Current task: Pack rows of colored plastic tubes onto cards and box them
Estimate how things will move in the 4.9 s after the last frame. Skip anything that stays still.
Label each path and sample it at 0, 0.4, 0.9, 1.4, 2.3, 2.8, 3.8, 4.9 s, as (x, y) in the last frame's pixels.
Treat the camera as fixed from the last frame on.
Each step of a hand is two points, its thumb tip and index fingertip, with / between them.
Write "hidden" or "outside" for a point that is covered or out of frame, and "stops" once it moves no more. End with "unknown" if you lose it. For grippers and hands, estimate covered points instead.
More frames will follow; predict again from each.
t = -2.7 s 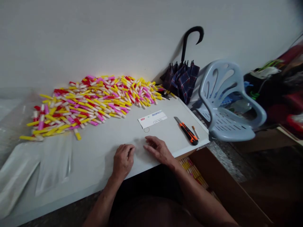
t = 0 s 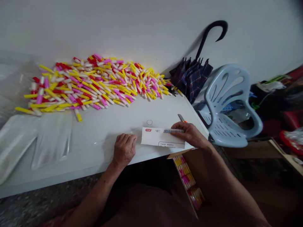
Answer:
white printed card: (163, 137) (163, 138) (147, 138) (139, 134) (133, 131) stops
yellow and white tube: hidden hidden hidden hidden (155, 119) (141, 131) (138, 136) hidden
left hand: (135, 138)/(137, 139) (136, 139)/(138, 139) (137, 139)/(138, 140) (136, 136)/(136, 137) (136, 133)/(137, 136) (135, 134)/(136, 136) (135, 132)/(136, 135) (129, 131)/(130, 133)
right hand: (171, 132)/(172, 131) (171, 131)/(171, 131) (153, 130)/(153, 128) (143, 126)/(143, 119) (156, 119)/(158, 123) (144, 132)/(142, 133) (144, 137)/(141, 131) (142, 120)/(140, 115)

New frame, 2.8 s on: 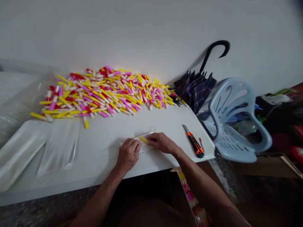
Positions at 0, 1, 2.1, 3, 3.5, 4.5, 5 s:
yellow and white tube: hidden hidden hidden (160, 128) (159, 130) (139, 143) hidden
left hand: (140, 144)/(141, 146) (140, 142)/(141, 145) (135, 141)/(135, 143) stops
right hand: (149, 143)/(147, 143) (149, 148)/(146, 141) (148, 130)/(146, 124) (165, 127)/(165, 129) (157, 131)/(160, 128) (146, 145)/(142, 143) (142, 149)/(138, 137)

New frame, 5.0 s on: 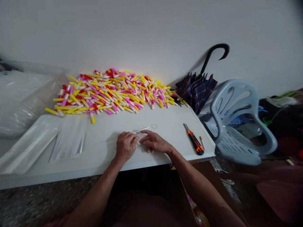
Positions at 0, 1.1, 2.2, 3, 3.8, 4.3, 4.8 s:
yellow and white tube: hidden (162, 106) (162, 123) (140, 139) hidden hidden hidden
red and white tube: hidden hidden hidden hidden hidden (155, 112) (139, 136)
right hand: (144, 143)/(140, 133) (161, 107)/(163, 107) (164, 125)/(165, 128) (144, 141)/(141, 137) (156, 111)/(156, 110) (155, 115)/(157, 118) (146, 138)/(143, 139)

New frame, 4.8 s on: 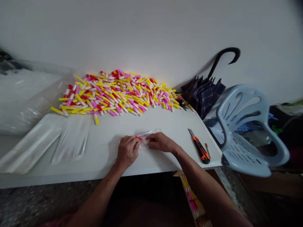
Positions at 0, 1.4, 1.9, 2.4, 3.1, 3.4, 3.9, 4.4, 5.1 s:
yellow and white tube: hidden hidden (175, 109) (152, 134) (137, 146) hidden hidden hidden hidden
pink and white tube: hidden hidden hidden hidden hidden hidden (171, 110) (168, 131) (159, 135)
right hand: (149, 143)/(146, 143) (166, 116)/(166, 114) (174, 110)/(173, 113) (158, 136)/(158, 137) (143, 147)/(137, 141) (161, 119)/(160, 117) (171, 111)/(171, 114) (168, 125)/(167, 125) (162, 138)/(161, 138)

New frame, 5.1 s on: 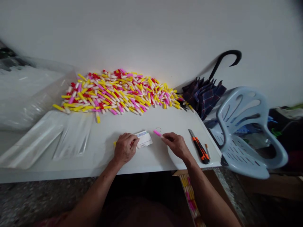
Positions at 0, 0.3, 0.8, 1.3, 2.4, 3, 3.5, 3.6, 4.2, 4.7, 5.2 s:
clear plastic bag: (122, 149) (122, 149) (122, 149) (122, 148) (116, 152) (119, 150) (119, 148) stops
pink and white tube: (159, 134) (141, 138) (140, 143) hidden hidden (132, 144) hidden hidden hidden hidden hidden
pink and white tube: hidden hidden hidden hidden hidden hidden hidden hidden (150, 110) (162, 119) (162, 123)
left hand: (138, 139)/(137, 142) (138, 140)/(138, 142) (138, 139)/(138, 142) (138, 139)/(137, 143) (138, 144)/(139, 142) (112, 152)/(108, 142) (138, 143)/(136, 144) (137, 143)/(135, 146) (139, 143)/(138, 147) (140, 144)/(141, 144) (140, 140)/(140, 144)
right hand: (162, 138)/(161, 138) (147, 142)/(145, 142) (145, 144)/(145, 141) (141, 149)/(141, 135) (148, 112)/(149, 110) (153, 112)/(152, 111) (152, 112)/(151, 112) (151, 111)/(150, 111) (153, 107)/(154, 109) (161, 118)/(163, 117) (165, 127)/(164, 129)

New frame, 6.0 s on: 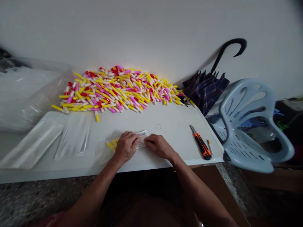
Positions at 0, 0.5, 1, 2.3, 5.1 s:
white printed card: (142, 138) (142, 138) (142, 138) (169, 120) (176, 125)
clear plastic bag: (119, 146) (119, 147) (118, 146) (127, 149) (233, 199)
left hand: (140, 138)/(141, 140) (140, 138)/(140, 140) (138, 137)/(139, 141) (140, 133)/(136, 136) (172, 158)/(168, 152)
right hand: (147, 142)/(147, 146) (145, 146)/(142, 136) (142, 150)/(140, 135) (182, 112)/(186, 116) (255, 212)/(244, 211)

